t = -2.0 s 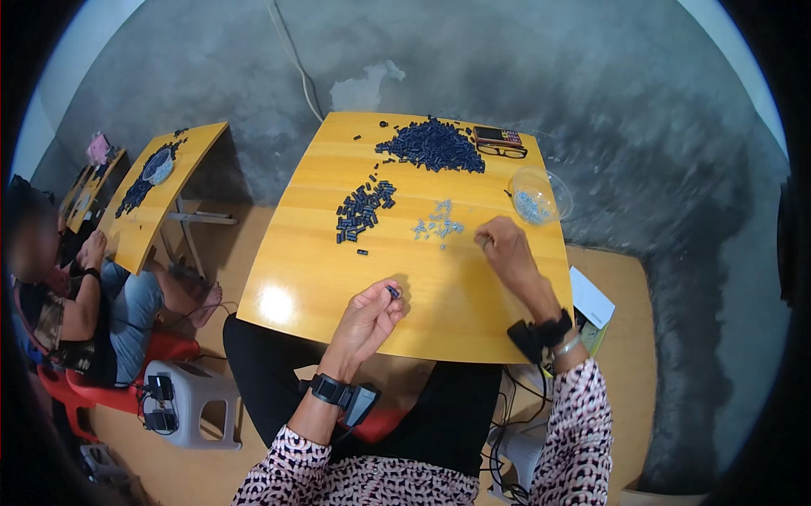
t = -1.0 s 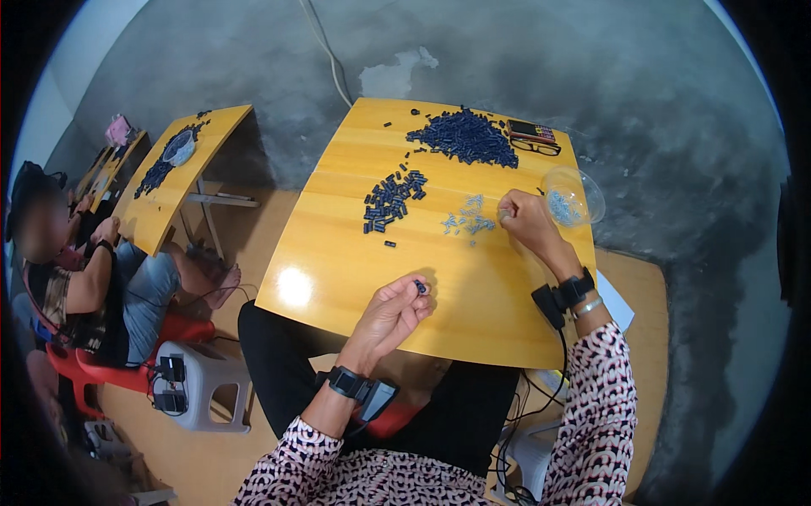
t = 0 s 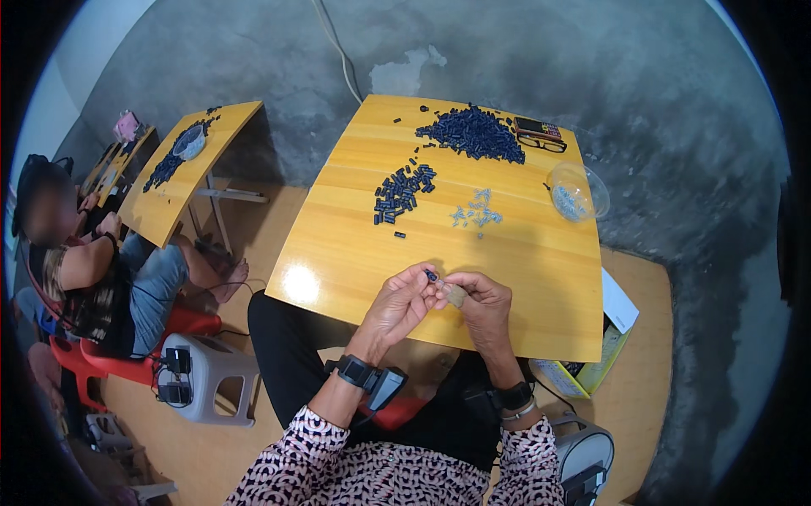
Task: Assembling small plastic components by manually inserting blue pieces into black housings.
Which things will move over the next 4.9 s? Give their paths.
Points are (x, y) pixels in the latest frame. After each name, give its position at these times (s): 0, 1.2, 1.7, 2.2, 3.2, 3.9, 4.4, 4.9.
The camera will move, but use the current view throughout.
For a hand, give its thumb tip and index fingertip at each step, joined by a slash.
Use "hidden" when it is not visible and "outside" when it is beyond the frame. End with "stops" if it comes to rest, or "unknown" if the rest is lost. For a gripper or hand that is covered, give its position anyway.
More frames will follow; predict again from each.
right hand: (447, 287)/(445, 279) (446, 288)/(443, 281) (448, 286)/(447, 282) (451, 284)/(450, 284) (451, 288)/(449, 287) (450, 289)/(445, 284) (450, 292)/(449, 288) (478, 267)/(477, 264)

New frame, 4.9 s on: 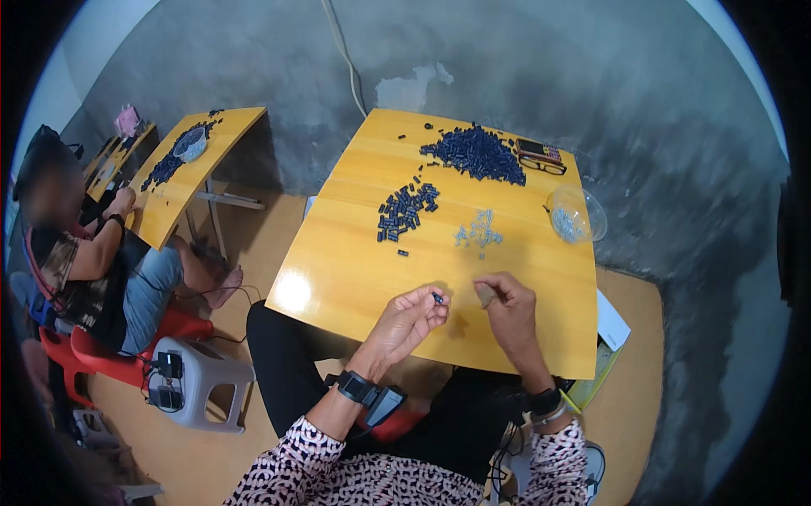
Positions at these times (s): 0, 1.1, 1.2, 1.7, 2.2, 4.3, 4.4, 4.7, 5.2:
right hand: (481, 287)/(479, 284) (426, 171)/(425, 171) (430, 172)/(428, 173) (444, 183)/(445, 186) (459, 198)/(459, 199) (452, 313)/(453, 304) stops

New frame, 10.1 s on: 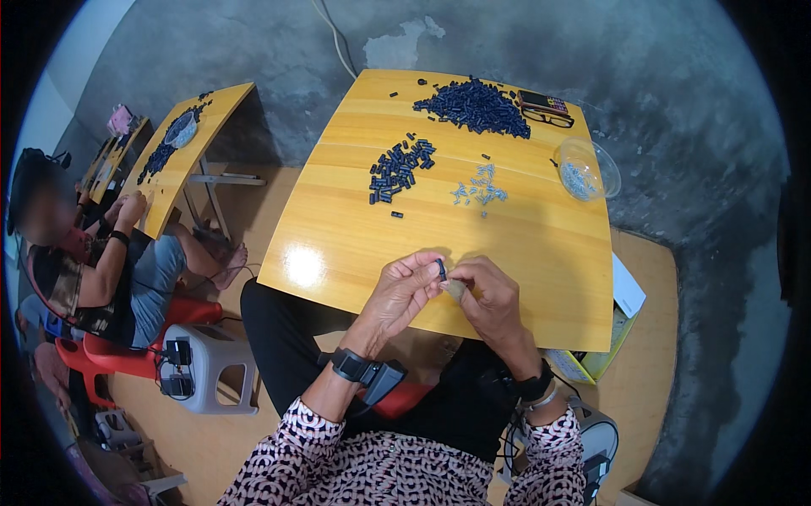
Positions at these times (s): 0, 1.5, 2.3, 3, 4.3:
left hand: (434, 265)/(443, 256) (431, 270)/(443, 255) (432, 274)/(440, 255) (431, 275)/(441, 254) (448, 286)/(453, 246)
right hand: (450, 284)/(456, 274) (438, 294)/(438, 254) (439, 294)/(433, 258) (438, 295)/(435, 261) (446, 280)/(446, 248)

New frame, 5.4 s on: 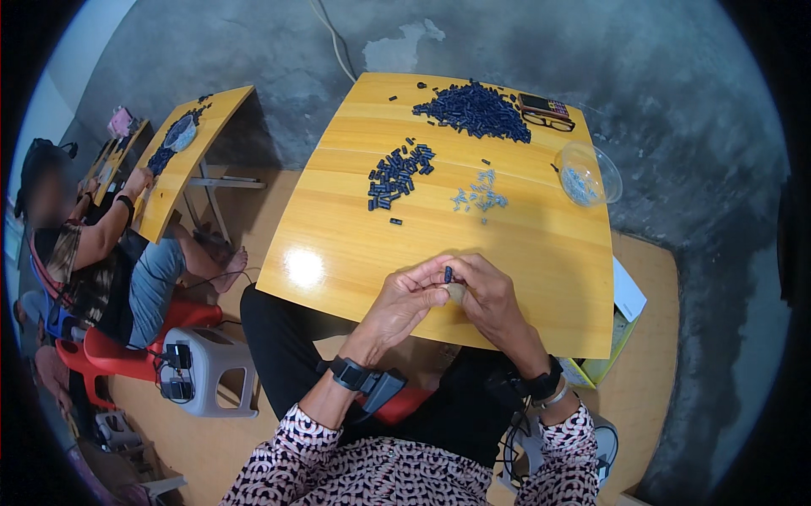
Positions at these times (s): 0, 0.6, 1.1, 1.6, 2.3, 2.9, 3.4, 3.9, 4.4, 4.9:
dark plastic housing: (449, 275) (449, 274) (449, 273) (449, 274) (450, 285) (443, 286) (501, 280) hidden hidden hidden
left hand: (445, 293)/(451, 260) (449, 294)/(454, 260) (448, 294)/(453, 259) (448, 291)/(452, 260) (441, 282)/(456, 264) (440, 283)/(454, 258) (436, 275)/(454, 258) (421, 264)/(441, 248) (425, 268)/(436, 262) (406, 265)/(412, 266)
right hand: (447, 286)/(446, 261) (444, 287)/(447, 264) (444, 285)/(446, 261) (446, 284)/(448, 264) (449, 297)/(450, 269) (445, 298)/(451, 272) (496, 290)/(502, 273) (623, 323)/(626, 315) (646, 312)/(648, 309) (434, 230)/(436, 221)

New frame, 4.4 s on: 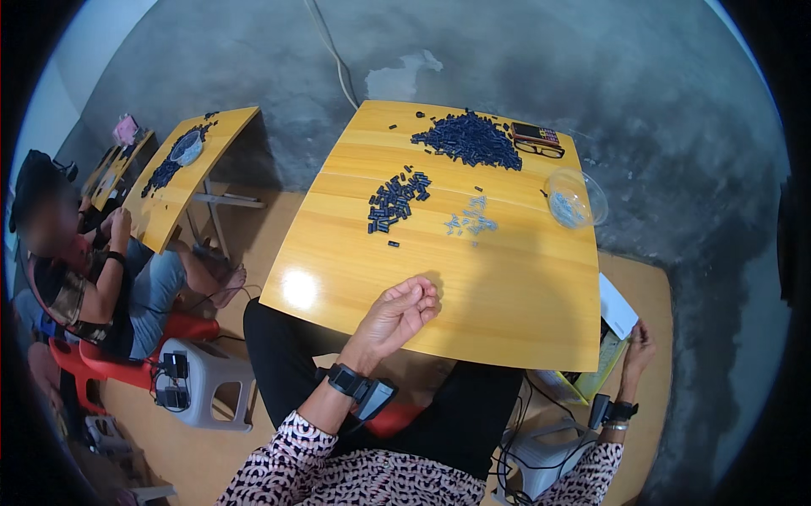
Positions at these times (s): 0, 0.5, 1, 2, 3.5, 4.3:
dark plastic housing: (393, 244) (393, 244) (403, 244) (415, 278) stops
left hand: (419, 287)/(429, 281) (402, 284)/(407, 285) (399, 281)/(410, 287) (410, 279)/(421, 271) stops
right hand: (635, 328)/(638, 324) (428, 252)/(430, 244) (409, 246)/(411, 242) (441, 287)/(439, 275) (489, 232)/(481, 230) (484, 234)/(478, 229)

